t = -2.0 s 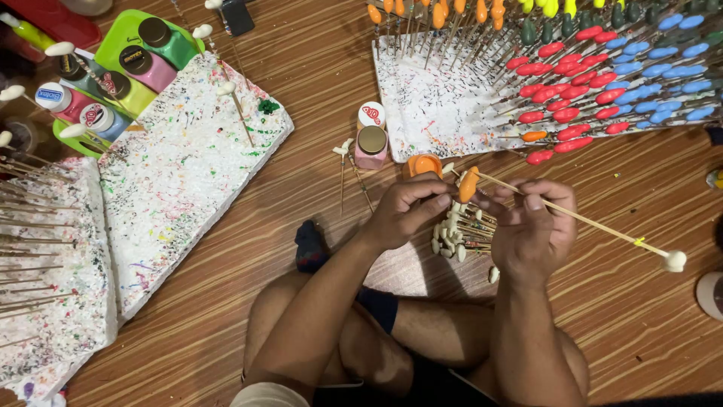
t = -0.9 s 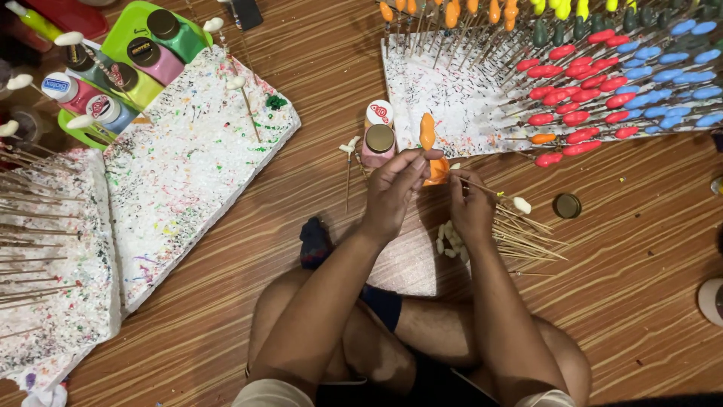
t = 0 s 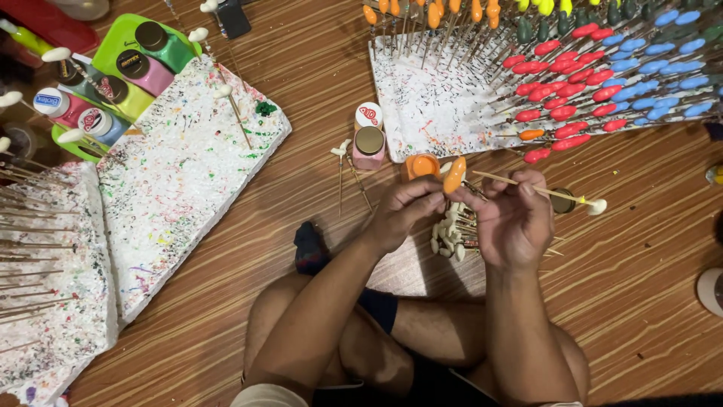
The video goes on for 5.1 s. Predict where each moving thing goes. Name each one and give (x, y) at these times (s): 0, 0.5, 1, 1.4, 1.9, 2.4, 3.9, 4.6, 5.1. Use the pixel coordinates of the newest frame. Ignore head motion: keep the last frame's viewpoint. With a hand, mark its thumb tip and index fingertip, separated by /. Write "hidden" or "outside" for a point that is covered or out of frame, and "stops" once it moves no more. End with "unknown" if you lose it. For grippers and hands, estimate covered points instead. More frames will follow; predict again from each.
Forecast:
orange bird figure on a skewer: (454, 177) (458, 183) (460, 185) (460, 189) (423, 138) (419, 135) (418, 131) (421, 131) (432, 126)
white figure on a skewer: (535, 189) (537, 190) (539, 189) (558, 193) (528, 198) (522, 182) (502, 152) (495, 147) (493, 141)
left hand: (439, 197)/(449, 203) (443, 200)/(455, 208) (446, 201)/(456, 210) (445, 202)/(454, 213) (413, 168)/(427, 160) (413, 168)/(424, 153) (411, 166)/(420, 145) stops
right hand: (531, 187)/(523, 177) (528, 187)/(521, 179) (529, 185)/(521, 176) (543, 182)/(535, 169) (505, 177)/(506, 173) (503, 165)/(501, 158) (483, 149)/(481, 147) (476, 147)/(477, 148) (479, 149)/(481, 142)

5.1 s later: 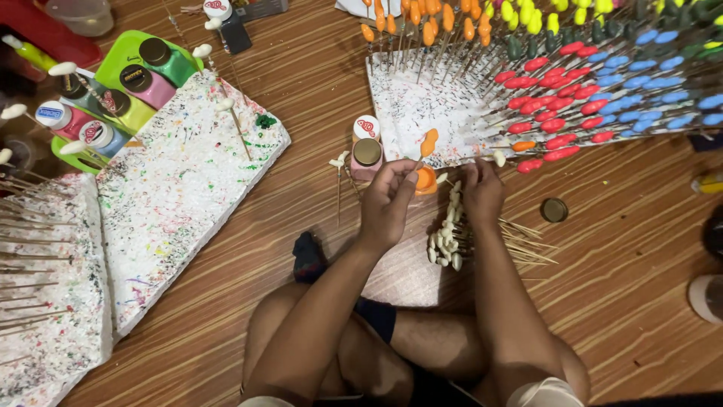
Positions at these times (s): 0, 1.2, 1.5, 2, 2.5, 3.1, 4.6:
orange bird figure on a skewer: (428, 145) (412, 75) (415, 52) (419, 48) (419, 44) (419, 44) hidden
left hand: (412, 182)/(417, 166) (410, 101)/(411, 95) (415, 73)/(416, 69) (415, 66)/(417, 60) (415, 63)/(417, 57) (415, 62)/(416, 61) (379, 218)/(374, 195)
right hand: (473, 167)/(474, 160) (462, 182)/(461, 172) (462, 177)/(458, 166) (458, 182)/(456, 170) (458, 183)/(457, 170) (459, 184)/(456, 170) (481, 215)/(478, 199)

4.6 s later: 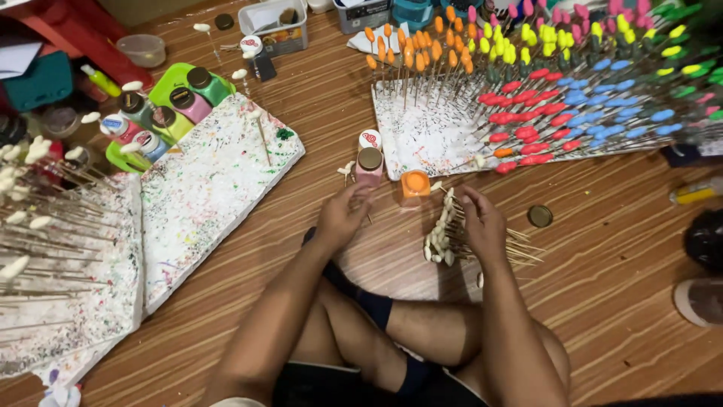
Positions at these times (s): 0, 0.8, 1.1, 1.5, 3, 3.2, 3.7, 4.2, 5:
gold jar lid with black label: (540, 216) (540, 216) (540, 216) (540, 216) (540, 216) (540, 216) (567, 217) (553, 198) (428, 228)
left hand: (373, 204)/(369, 185) (381, 226)/(383, 210) (383, 217)/(382, 202) (384, 217)/(383, 203) (435, 216)/(433, 203) (490, 237)/(494, 213) (499, 239)/(506, 213) (493, 231)/(498, 204) (372, 239)/(369, 213)
right hand: (465, 201)/(463, 189) (485, 224)/(490, 220) (485, 226)/(486, 222) (484, 229)/(485, 224) (509, 220)/(514, 221) (554, 225)/(555, 224) (557, 233)/(562, 227) (539, 210)/(546, 207) (418, 240)/(442, 210)

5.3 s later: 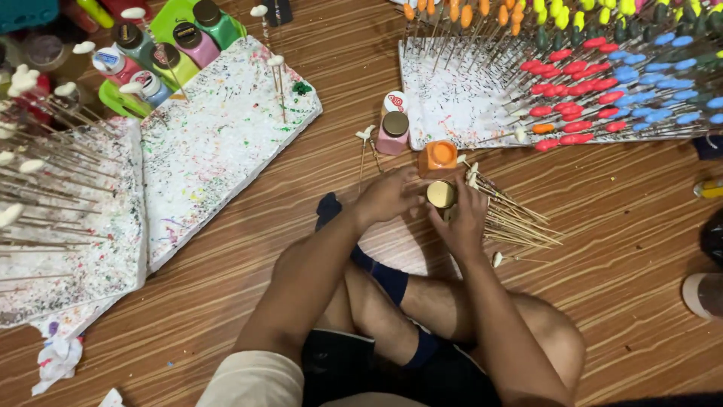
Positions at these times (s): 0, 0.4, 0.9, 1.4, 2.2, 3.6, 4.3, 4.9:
orange paint jar: (439, 159) (437, 163) (433, 169) (427, 184) stops
gold jar lid with black label: (441, 194) (457, 182) (459, 172) (441, 183) stops
left hand: (417, 204)/(415, 173) (428, 183)/(427, 143) (427, 184)/(429, 150) (422, 199)/(432, 169) (419, 197)/(430, 169) (421, 196)/(431, 168) stops
right hand: (429, 207)/(456, 175) (441, 191)/(466, 163) (445, 181)/(466, 187) (432, 194)/(445, 171) (426, 188)/(449, 171) (424, 187)/(450, 170) (439, 195)/(456, 160) (430, 195)/(447, 162)

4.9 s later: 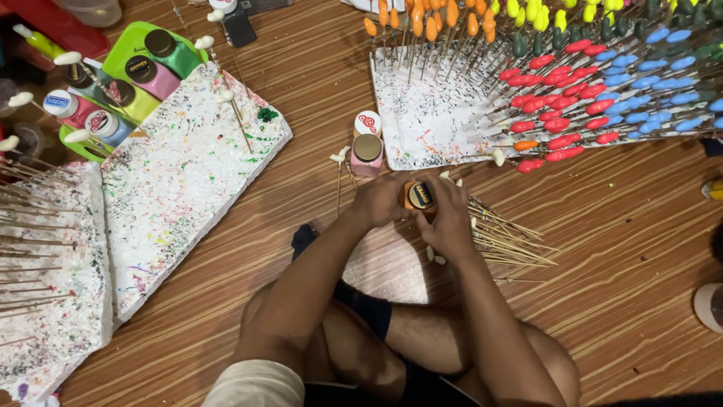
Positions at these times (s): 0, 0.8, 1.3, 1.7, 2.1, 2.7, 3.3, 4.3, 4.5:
orange paint jar: (413, 197) (415, 194) (416, 197) (417, 196) (417, 196) (378, 164) (319, 125) (327, 114) (327, 114)
gold jar lid with black label: (420, 194) (423, 193) (424, 194) (424, 195) (424, 194) (377, 155) (318, 115) (325, 104) (325, 104)
pink paint jar with gold lid: (366, 156) (366, 156) (366, 156) (366, 156) (366, 156) (366, 156) (366, 156) (374, 142) (373, 137)
left hand: (406, 215)/(413, 182) (411, 211)/(414, 183) (408, 214)/(415, 184) (412, 212)/(413, 186) (413, 214)/(415, 183) (379, 183)/(365, 146) (336, 141)/(308, 120) (383, 153)/(370, 125) (380, 150)/(372, 118)
right hand: (412, 213)/(427, 178) (414, 211)/(432, 174) (411, 210)/(436, 172) (416, 213)/(434, 182) (412, 212)/(434, 182) (438, 193)/(434, 177) (425, 191)/(423, 175) stops

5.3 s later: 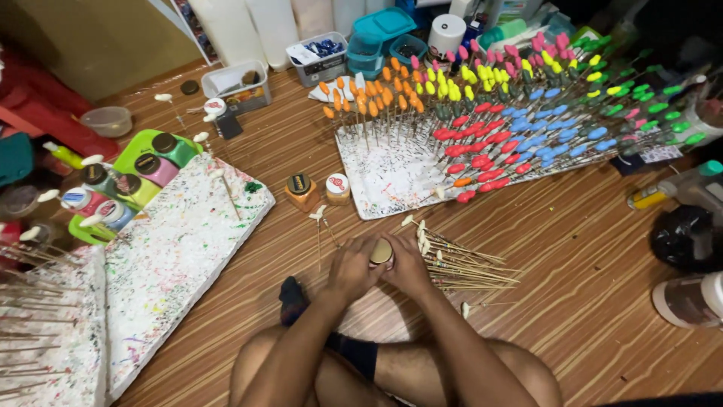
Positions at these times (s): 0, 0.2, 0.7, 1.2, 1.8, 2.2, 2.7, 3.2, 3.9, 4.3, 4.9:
left hand: (384, 268)/(378, 236) (383, 267)/(379, 236) (386, 261)/(374, 238) (383, 253)/(371, 242) (383, 269)/(382, 243) (381, 266)/(386, 241) (387, 272)/(389, 241) (386, 275)/(384, 247) (389, 270)/(388, 241) (387, 271)/(391, 241) (397, 255)/(389, 234)
right hand: (386, 267)/(382, 233) (385, 267)/(381, 236) (386, 261)/(378, 234) (388, 259)/(377, 237) (381, 272)/(383, 239) (383, 274)/(385, 241) (388, 275)/(388, 244) stops

